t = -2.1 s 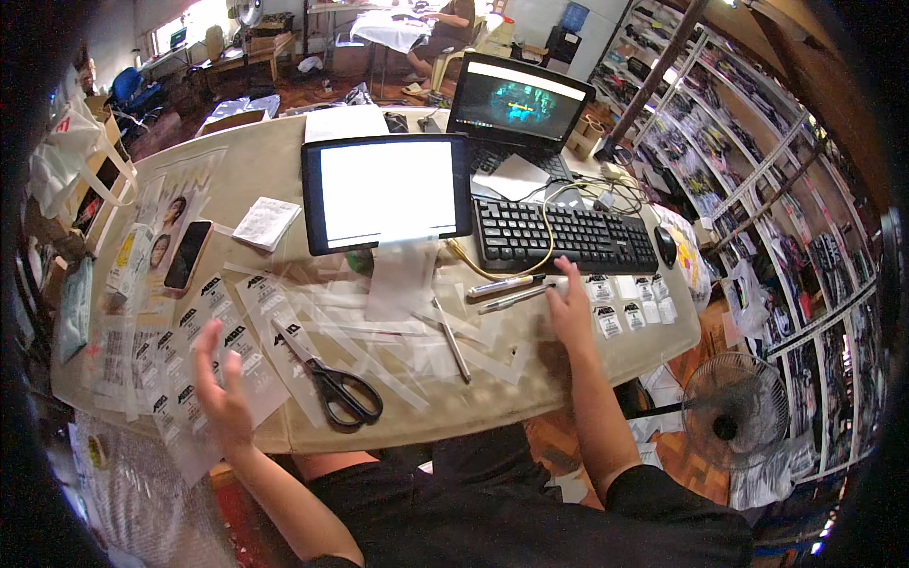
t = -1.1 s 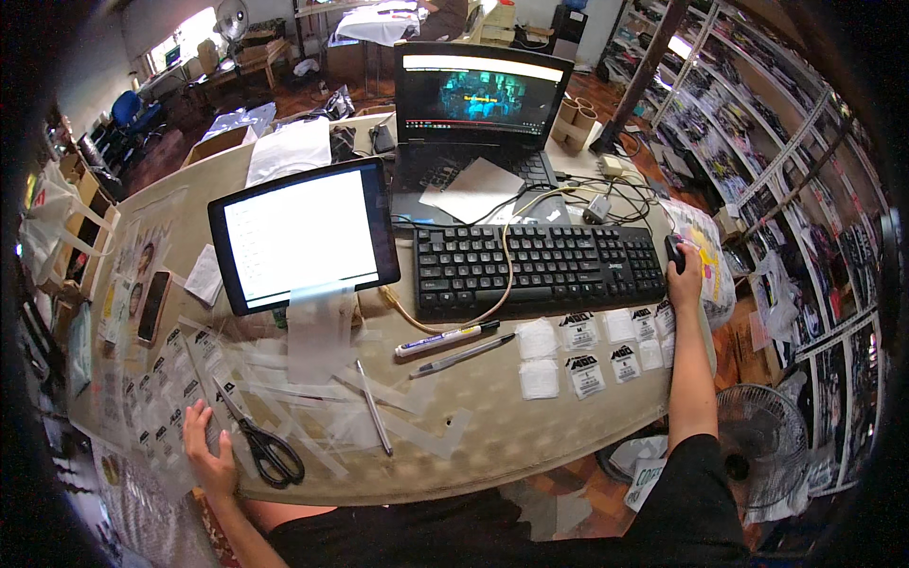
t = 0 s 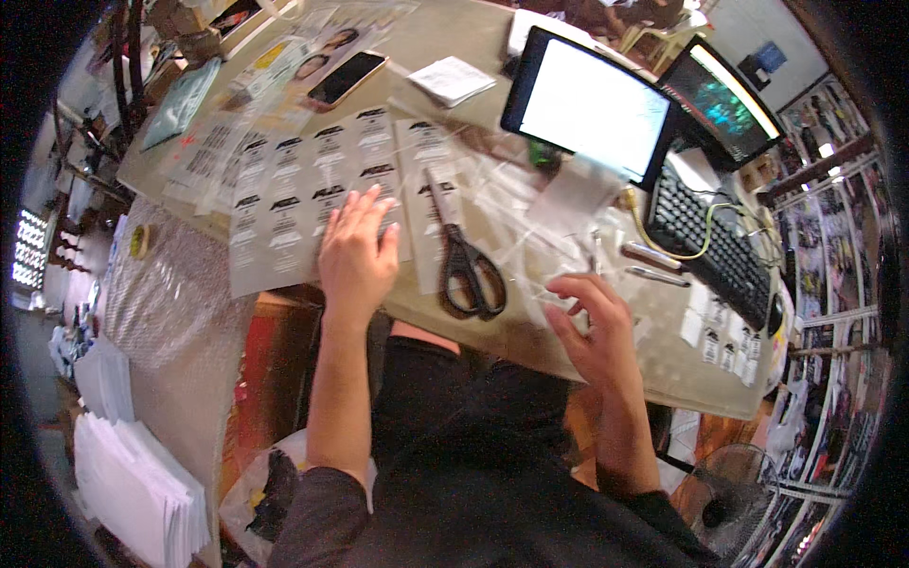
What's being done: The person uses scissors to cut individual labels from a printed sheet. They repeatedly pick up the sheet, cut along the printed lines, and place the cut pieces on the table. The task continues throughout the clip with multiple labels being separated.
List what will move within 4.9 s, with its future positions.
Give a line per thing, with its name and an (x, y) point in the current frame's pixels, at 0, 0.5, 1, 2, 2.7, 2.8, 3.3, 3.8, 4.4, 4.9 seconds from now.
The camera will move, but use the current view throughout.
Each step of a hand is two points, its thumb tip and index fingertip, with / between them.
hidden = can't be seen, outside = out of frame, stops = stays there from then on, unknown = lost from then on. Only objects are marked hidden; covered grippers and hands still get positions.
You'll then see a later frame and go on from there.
black-handled scissors: (459, 251) (468, 239) (574, 289) (593, 290) (588, 299) (587, 298) (566, 330) (591, 255) (562, 249) (561, 255)
translucent strip of XL labels: (429, 199) (429, 199) (444, 196) (450, 264) (405, 234) (404, 236) (403, 234) (435, 237) (455, 246) (464, 253)
left hand: (389, 227)/(386, 202) (410, 245)/(394, 205) (432, 252)/(422, 229) (387, 300)/(420, 261) (452, 237)/(451, 203) (453, 235)/(452, 205) (454, 230)/(454, 205) (462, 243)/(468, 219) (509, 342)/(490, 265) (509, 296)/(514, 274)
right hand: (560, 308)/(564, 287) (493, 281)/(502, 266) (581, 350)/(572, 302) (617, 326)/(573, 288) (604, 347)/(576, 295) (600, 350)/(574, 295) (565, 384)/(557, 324) (551, 298)/(587, 254) (537, 290)/(553, 249) (537, 301)/(557, 256)

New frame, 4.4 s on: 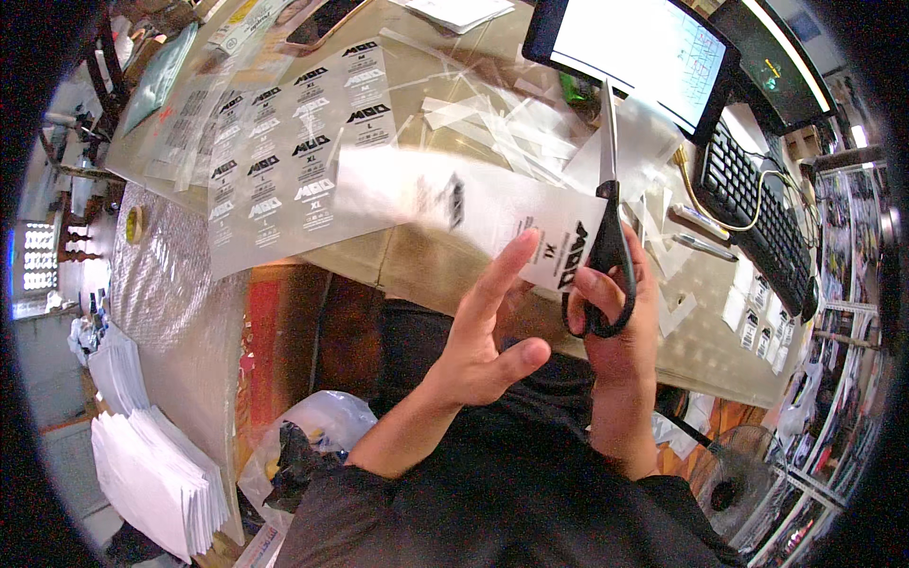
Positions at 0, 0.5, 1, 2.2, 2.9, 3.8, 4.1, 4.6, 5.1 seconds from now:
black-handled scissors: (608, 216) (604, 221) (584, 302) (569, 277) stops
translucent strip of XL labels: (469, 207) (480, 218) (461, 189) (461, 179) hidden hidden (459, 179) stops
left hand: (537, 340)/(515, 232) (539, 274)/(547, 248) (528, 229)/(489, 166) (551, 223)/(497, 150) unknown
right hand: (576, 269)/(593, 211) (574, 279)/(597, 219) (584, 381)/(567, 282) (544, 363)/(559, 262) (547, 365)/(561, 262) (538, 361)/(560, 263) (534, 357)/(558, 265) (529, 351)/(559, 264) (529, 350)/(558, 264)

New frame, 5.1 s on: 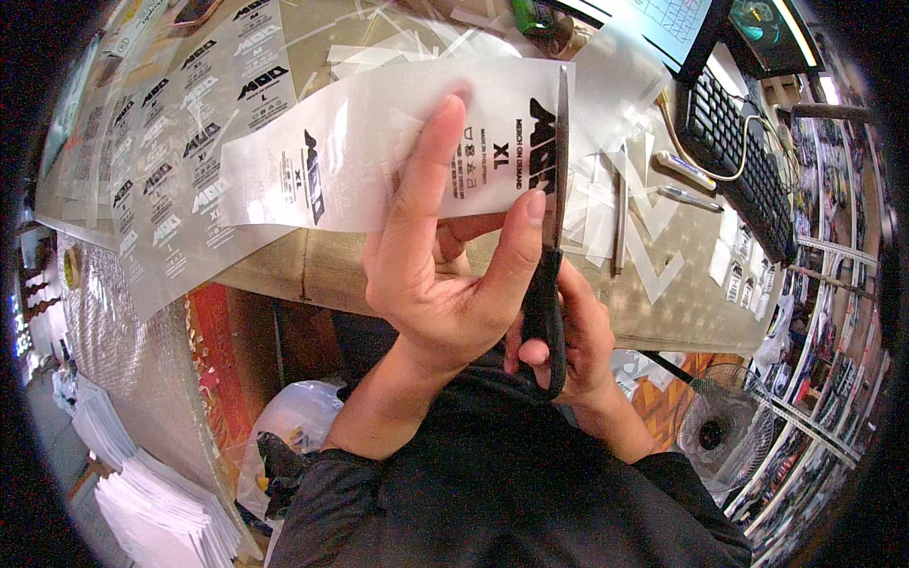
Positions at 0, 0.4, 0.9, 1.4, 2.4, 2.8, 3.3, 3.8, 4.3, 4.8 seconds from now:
black-handled scissors: (550, 258) (548, 250) (560, 266) (577, 314) (514, 369) (516, 368) (513, 366) (512, 366) (511, 364) (513, 358)
translucent strip of XL labels: (386, 148) (389, 144) (423, 152) (433, 172) (437, 196) stops
left hand: (528, 209)/(436, 98) (530, 196)/(451, 93) (545, 220)/(515, 130) (497, 250)/(450, 166) (488, 325)/(472, 248) unknown
right hand: (506, 358)/(531, 239) (497, 342)/(536, 238) (528, 345)/(546, 251) (580, 376)/(557, 302) (523, 442)/(499, 352) (522, 439)/(502, 353) (523, 441)/(501, 353) (517, 438)/(501, 355) (511, 438)/(500, 356) (514, 430)/(502, 350)

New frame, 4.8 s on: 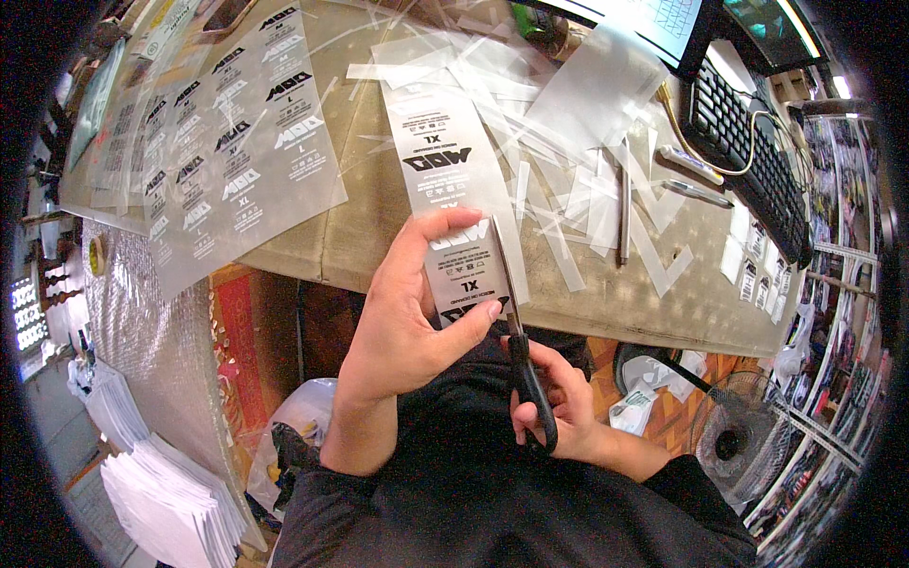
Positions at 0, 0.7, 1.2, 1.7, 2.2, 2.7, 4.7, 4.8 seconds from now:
black-handled scissors: (518, 345) (531, 351) (531, 334) (524, 306) (524, 306) (527, 308) (520, 287) (520, 286)
translucent strip of XL labels: (445, 182) (454, 204) (458, 208) (459, 212) (456, 212) (457, 212) (456, 228) (457, 231)
left hand: (494, 306)/(474, 217) (472, 255)/(440, 159) (467, 251)/(429, 155) (470, 259)/(431, 160) (469, 260)/(420, 154) (468, 254)/(424, 149) stops
right hand: (516, 415)/(510, 339) (523, 428)/(520, 343) (538, 409)/(511, 326) (514, 385)/(507, 302) (502, 385)/(510, 301) (501, 390)/(513, 307) (493, 370)/(510, 282) (494, 370)/(511, 280)

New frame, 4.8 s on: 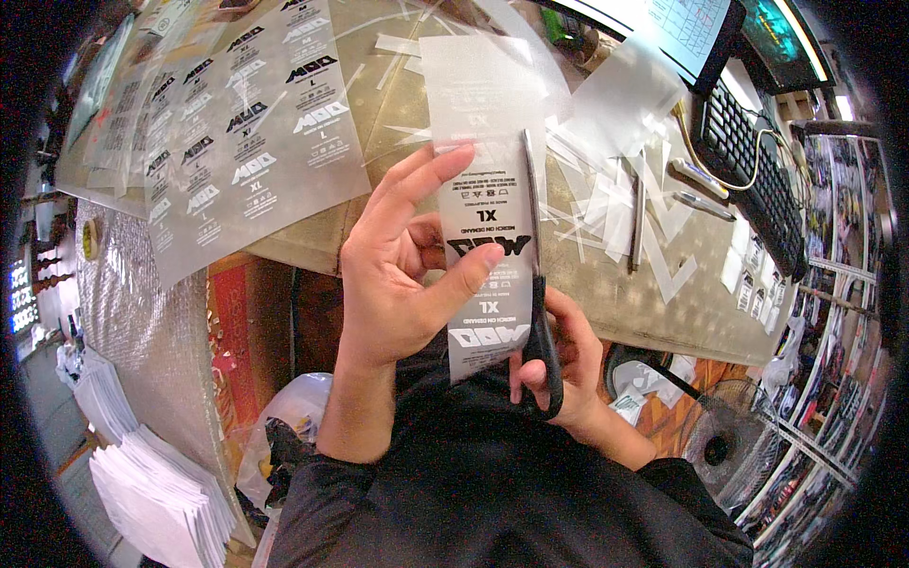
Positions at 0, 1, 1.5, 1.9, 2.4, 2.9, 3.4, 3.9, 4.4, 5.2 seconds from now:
black-handled scissors: (538, 287) (550, 245) (625, 279) (627, 272) (622, 277) (619, 277) (615, 277) (611, 270) (651, 247) (660, 285)
translucent strip of XL labels: (487, 230) (493, 227) (519, 197) (546, 217) (537, 225) (533, 229) (525, 226) (506, 226) (503, 166) (356, 162)
left hand: (494, 248)/(461, 150) (498, 262)/(475, 154) (531, 190)/(558, 141) (540, 230)/(570, 191) (528, 247)/(564, 207) (520, 246)/(556, 207) (511, 240)/(552, 202) (525, 231)/(555, 194) (501, 140)/(499, 50) (364, 191)/(275, 144)
right hand: (512, 370)/(527, 281) (519, 324)/(541, 233) (644, 356)/(600, 271) (663, 345)/(604, 278) (651, 353)/(602, 278) (648, 355)/(602, 279) (628, 356)/(598, 274) (624, 341)/(597, 272) (656, 303)/(624, 239) (652, 370)/(631, 264)

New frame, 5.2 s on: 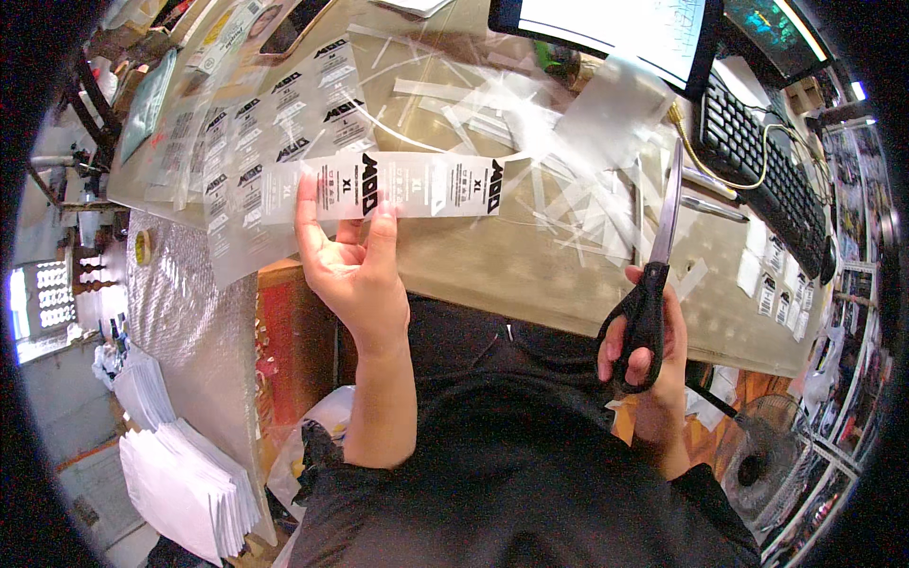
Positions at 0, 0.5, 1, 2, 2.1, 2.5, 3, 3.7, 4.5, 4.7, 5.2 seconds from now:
black-handled scissors: (652, 281) (635, 276) (617, 235) (600, 173) (603, 231) (566, 329) (547, 316) stops
translucent strip of XL labels: (381, 186) (377, 194) (381, 210) (440, 170) (422, 163) (464, 175) (468, 181) stops
left hand: (387, 209)/(316, 172) (384, 218)/(323, 180) (404, 241)/(333, 189) (450, 226)/(379, 164) (454, 229)/(406, 165) (505, 250)/(476, 198) (509, 262)/(484, 210) unknown
right hand: (641, 360)/(630, 266) (617, 356)/(616, 265) (545, 302)/(602, 215) (563, 217)/(585, 165) (583, 298)/(591, 227) (580, 390)/(551, 330) (548, 380)/(534, 317) (533, 385)/(531, 320) stops

